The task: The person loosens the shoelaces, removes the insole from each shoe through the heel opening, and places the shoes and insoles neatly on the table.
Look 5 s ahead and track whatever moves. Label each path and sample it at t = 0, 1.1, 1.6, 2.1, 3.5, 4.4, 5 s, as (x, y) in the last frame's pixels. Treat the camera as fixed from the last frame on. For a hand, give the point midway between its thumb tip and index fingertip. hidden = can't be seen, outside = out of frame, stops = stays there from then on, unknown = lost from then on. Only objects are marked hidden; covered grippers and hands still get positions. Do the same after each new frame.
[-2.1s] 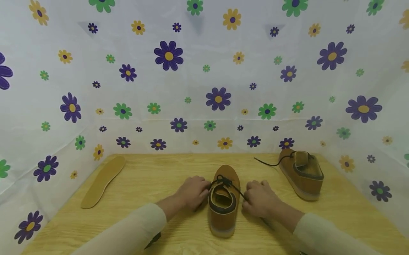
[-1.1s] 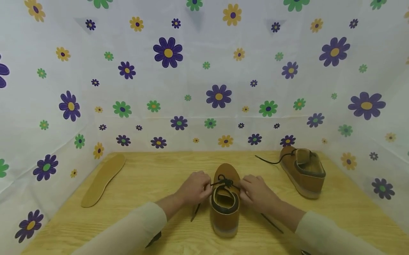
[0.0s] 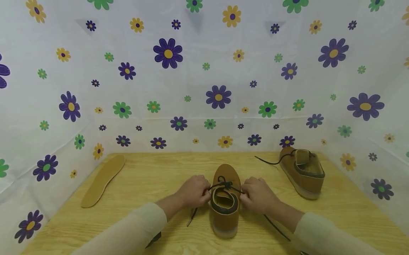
left hand: (198, 190) (209, 173) (218, 179) (216, 180) (207, 177) (203, 180) (203, 181)
right hand: (239, 192) (227, 179) (219, 182) (220, 183) (226, 184) (230, 184) (235, 186)

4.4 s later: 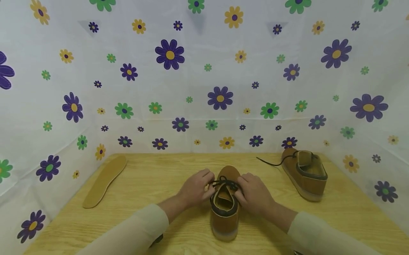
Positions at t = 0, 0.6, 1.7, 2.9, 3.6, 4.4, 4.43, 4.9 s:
left hand: (205, 181) (205, 182) (194, 188) (163, 188) (184, 185) (210, 184) stops
right hand: (231, 186) (236, 188) (242, 188) (262, 192) (239, 182) (223, 186) (224, 186) (227, 185)

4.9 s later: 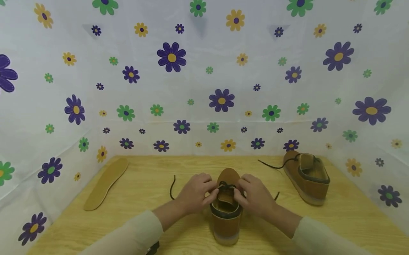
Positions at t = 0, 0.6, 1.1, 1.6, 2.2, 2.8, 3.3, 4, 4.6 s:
left hand: (210, 187) (201, 188) (220, 194) (228, 187) (219, 186) (209, 185) (208, 183) (208, 186) (208, 188)
right hand: (229, 187) (239, 188) (234, 186) (233, 185) (232, 190) (239, 195) (239, 190) (232, 178) (232, 188)

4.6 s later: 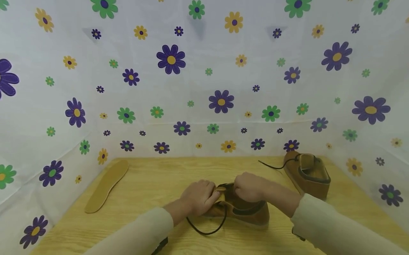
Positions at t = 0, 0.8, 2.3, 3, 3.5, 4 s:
tan insole: hidden hidden hidden (244, 200) (245, 198) (244, 191)
right hand: (232, 189) (232, 189) (233, 187) (238, 192) (234, 186) (239, 177)

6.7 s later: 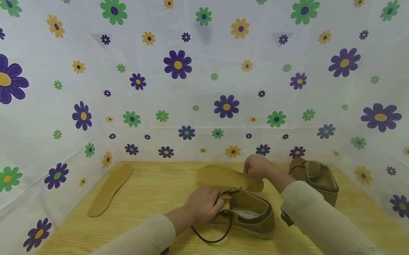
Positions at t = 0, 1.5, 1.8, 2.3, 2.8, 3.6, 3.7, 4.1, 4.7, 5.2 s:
brown leather shoe with dark laces: (235, 216) (235, 216) (234, 216) (235, 216) (243, 221) (243, 221) (243, 220) (242, 220) (245, 216) (248, 204)
tan insole: (230, 177) (209, 183) (210, 184) (200, 184) (189, 188) (190, 184) (190, 184) (185, 184) (175, 184) (166, 184)
left hand: (213, 195) (219, 188) (213, 188) (200, 188) (184, 183) unknown
right hand: (239, 172) (239, 196) (239, 196) (242, 198) (249, 199) (249, 201) (249, 201) (249, 201) (251, 196) (252, 185)

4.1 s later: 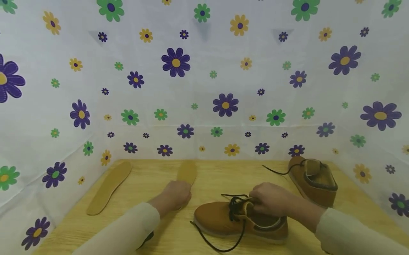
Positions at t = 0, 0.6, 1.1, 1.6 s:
brown leather shoe with dark laces: (241, 219) (243, 214) (246, 203) hidden
tan insole: (184, 183) (173, 183) (165, 183) hidden
left hand: (181, 190) (172, 188) (164, 188) unknown
right hand: (248, 200) (250, 195) (250, 184) unknown

